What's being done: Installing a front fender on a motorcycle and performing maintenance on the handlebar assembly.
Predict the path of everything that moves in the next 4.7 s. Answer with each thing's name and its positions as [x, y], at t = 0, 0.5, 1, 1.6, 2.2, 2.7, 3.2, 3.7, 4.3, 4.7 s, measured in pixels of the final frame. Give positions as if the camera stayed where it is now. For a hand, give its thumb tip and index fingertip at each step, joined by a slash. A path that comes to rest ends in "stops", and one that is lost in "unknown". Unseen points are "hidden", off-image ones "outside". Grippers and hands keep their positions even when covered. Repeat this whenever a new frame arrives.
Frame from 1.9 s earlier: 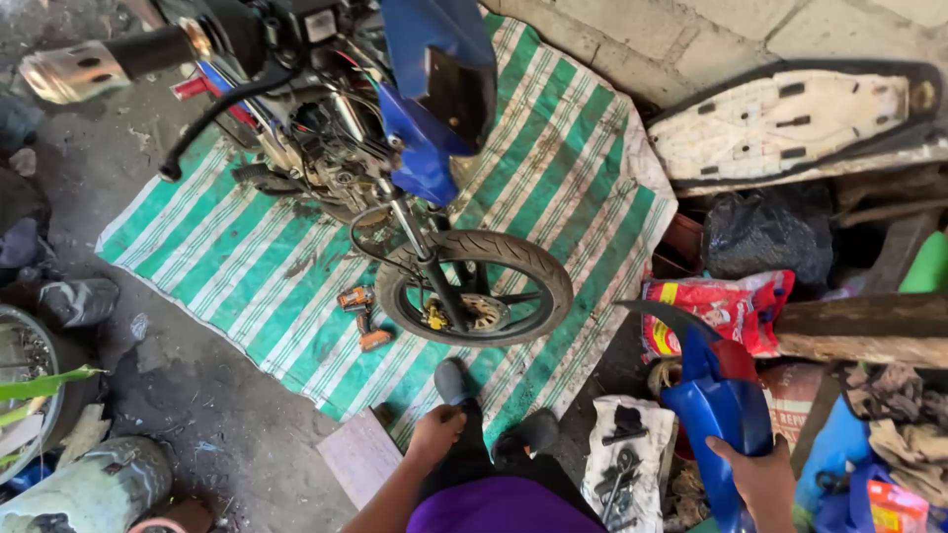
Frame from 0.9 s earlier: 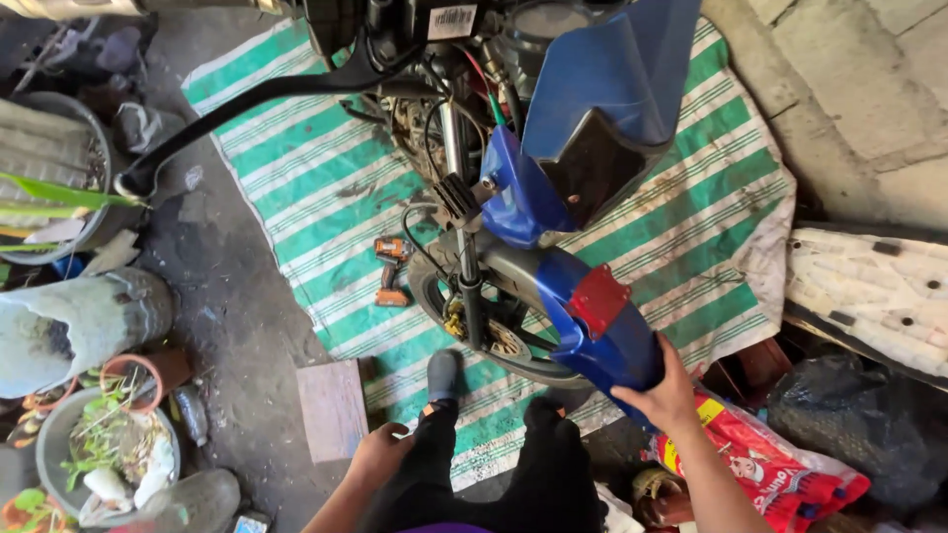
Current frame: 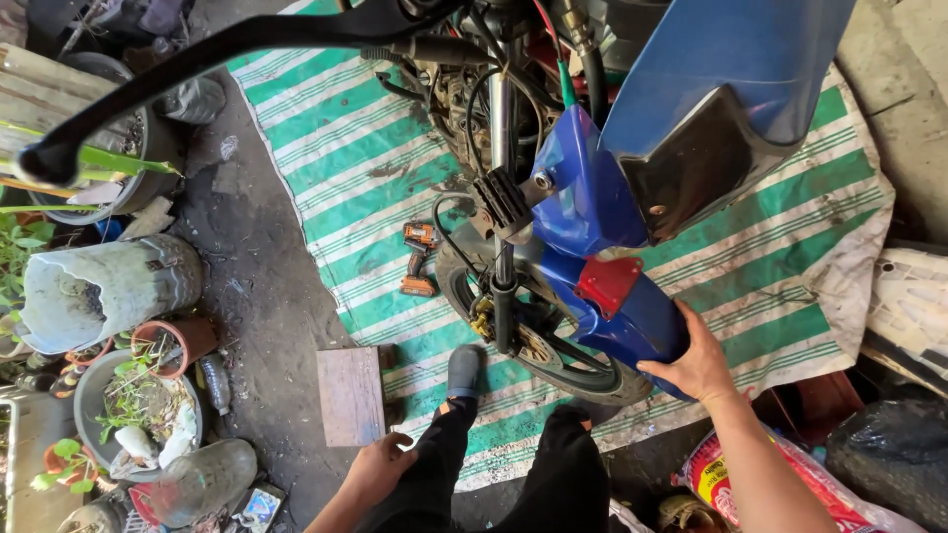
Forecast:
blue front fender: [607, 301] [654, 329] [678, 366] [578, 303] [558, 288] stops
left hand: [414, 450]/[411, 444] [419, 451]/[414, 448] [445, 454]/[437, 444] [442, 459]/[436, 451] [416, 451]/[413, 446] [413, 448]/[408, 441] [414, 446]/[410, 440] [403, 449]/[400, 445] stops
right hand: [638, 362]/[677, 298] [691, 404]/[732, 341] [698, 445]/[741, 381] [609, 360]/[640, 299] [575, 324]/[606, 263] [569, 324]/[597, 260] [566, 324]/[598, 263] [566, 326]/[598, 261] [570, 326]/[598, 259] [572, 326]/[610, 258]

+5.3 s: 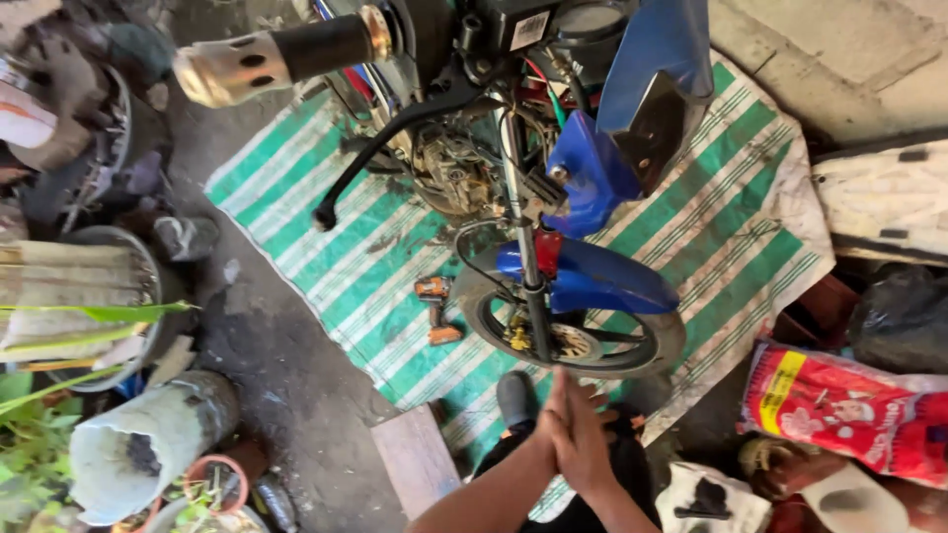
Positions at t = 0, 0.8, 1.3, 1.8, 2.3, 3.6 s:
left hand: [561, 368]/[602, 384] outside/[649, 529] outside outside outside outside
right hand: [549, 408]/[561, 368] outside outside outside outside outside

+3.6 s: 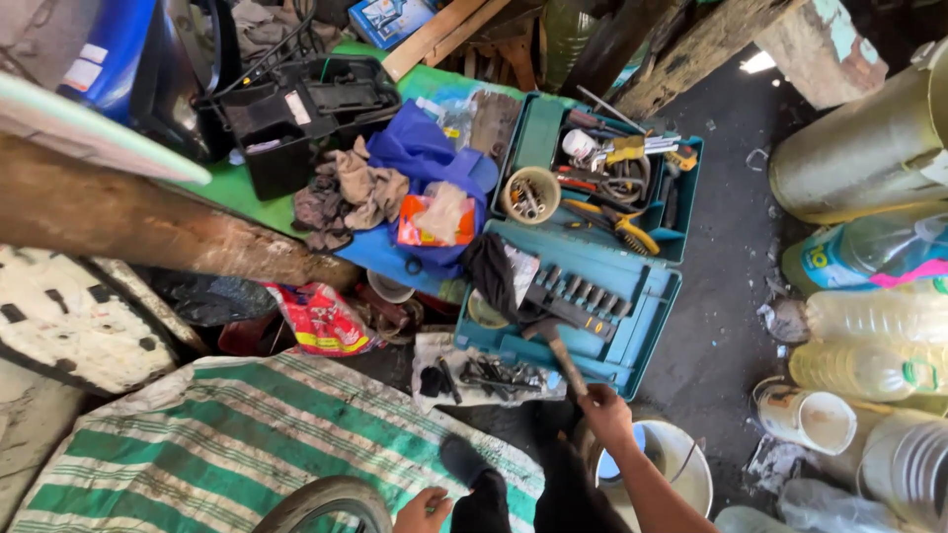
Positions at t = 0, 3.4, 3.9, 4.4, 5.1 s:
hex key set in yellow holder: [630, 148] [644, 163] [699, 249] [613, 154] [613, 154]
crumpled translucent plastic bag: [443, 210] [443, 210] [443, 210] [443, 210] [448, 157]
claw hammer with wooden handle: [564, 360] [583, 356] stops
right hand: [580, 398]/[586, 389] [660, 189]/[669, 163] [682, 267]/[693, 262] [592, 183]/[591, 181] [617, 364]/[615, 365]

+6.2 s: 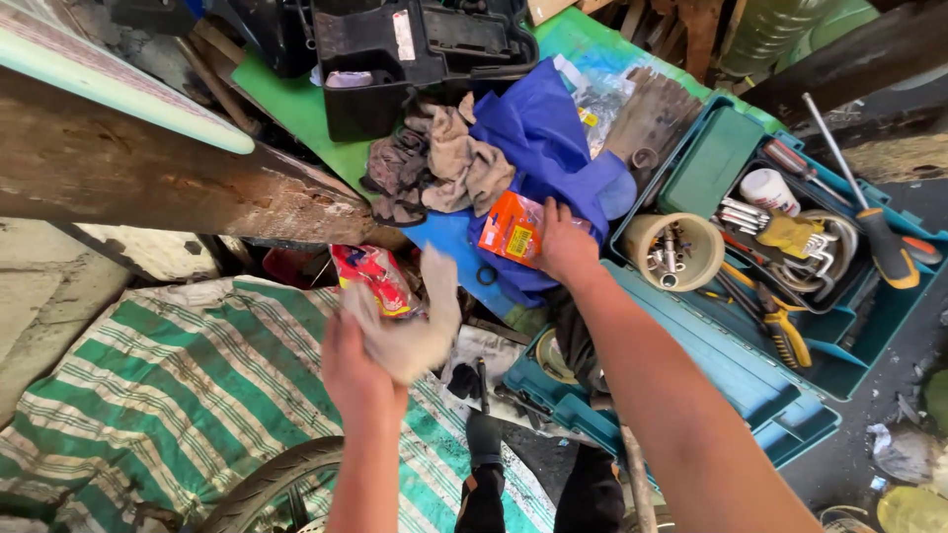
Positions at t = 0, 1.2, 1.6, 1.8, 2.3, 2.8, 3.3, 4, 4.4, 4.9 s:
crumpled translucent plastic bag: [407, 329] [460, 414] [457, 418] [457, 424] [464, 440] [470, 445] [513, 265] [549, 178] stops
orange parts packet: [515, 230] [472, 279] [453, 302] [455, 302] [544, 191] [547, 191] [554, 210] stops
claw hammer with wooden handle: [635, 471] [635, 471] [635, 471] [635, 471] [635, 471] [635, 471] [635, 471] [629, 437] [638, 451] [731, 413]
left hand: [348, 317]/[352, 306] [437, 431]/[452, 399] [449, 432]/[462, 414] [446, 440]/[462, 422] [462, 452]/[473, 435] [472, 450]/[481, 435] [495, 272]/[517, 242] [554, 436]/[549, 435] [500, 476]/[489, 472] [508, 456]/[503, 450]
right hand: [539, 252]/[549, 201] [477, 293]/[487, 282] [457, 311]/[475, 280] [463, 316]/[475, 282] [568, 183]/[575, 180] [553, 213]/[576, 198] [583, 482]/[581, 464] [617, 478]/[646, 466] [627, 491]/[645, 487] [737, 463]/[751, 450]

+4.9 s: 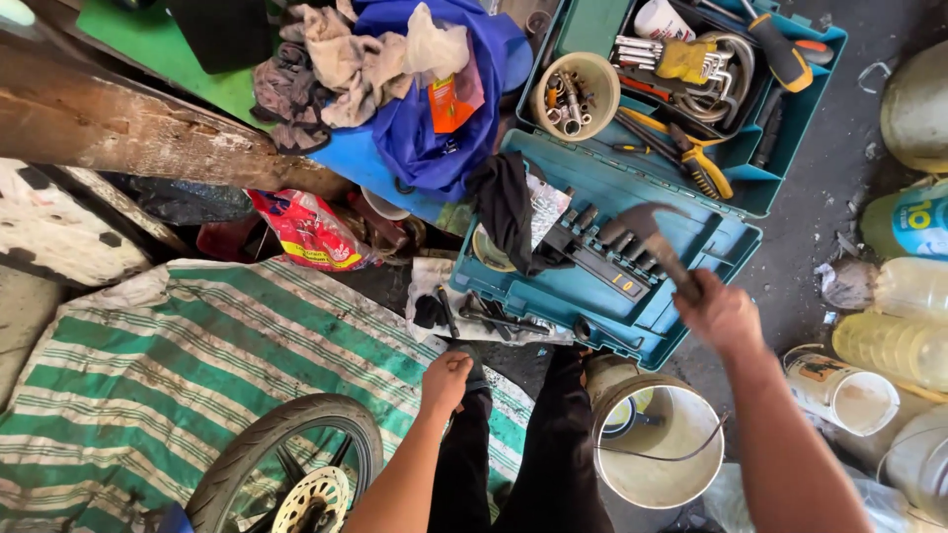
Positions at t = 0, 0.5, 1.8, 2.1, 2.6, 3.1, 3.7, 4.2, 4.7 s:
hex key set in black holder: hidden hidden [465, 305] [465, 305] [465, 305] [465, 305] [465, 305] [475, 310] [466, 343]
left hand: [471, 357]/[467, 355] [523, 372]/[531, 379] [366, 390]/[355, 388] [421, 383]/[421, 380] [430, 398]/[434, 397] [428, 395]/[434, 392] [452, 382]/[459, 398] [453, 401]/[464, 397] [404, 436]/[421, 422]
right hand: [678, 302]/[691, 288] [651, 318]/[651, 315] [379, 370]/[383, 362] [485, 268]/[492, 257] [477, 270]/[475, 261] [477, 254]/[485, 257] [456, 407]/[457, 385] [485, 321]/[486, 318] [474, 375]/[479, 359]

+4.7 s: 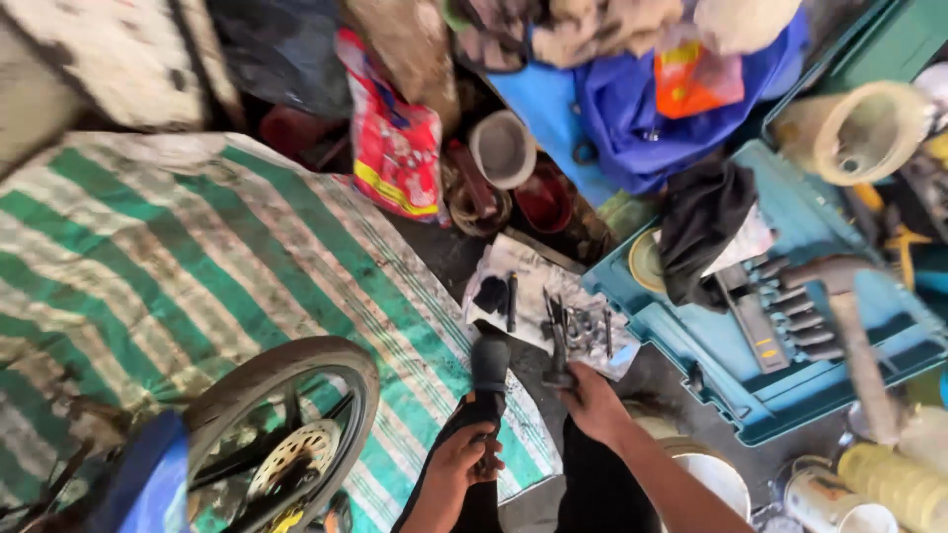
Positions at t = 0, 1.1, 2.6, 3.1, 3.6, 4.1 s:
hex key set in black holder: [558, 352] outside outside outside outside outside
left hand: [475, 432]/[490, 422] outside outside outside outside outside
right hand: [554, 390]/[562, 374] outside outside outside outside outside

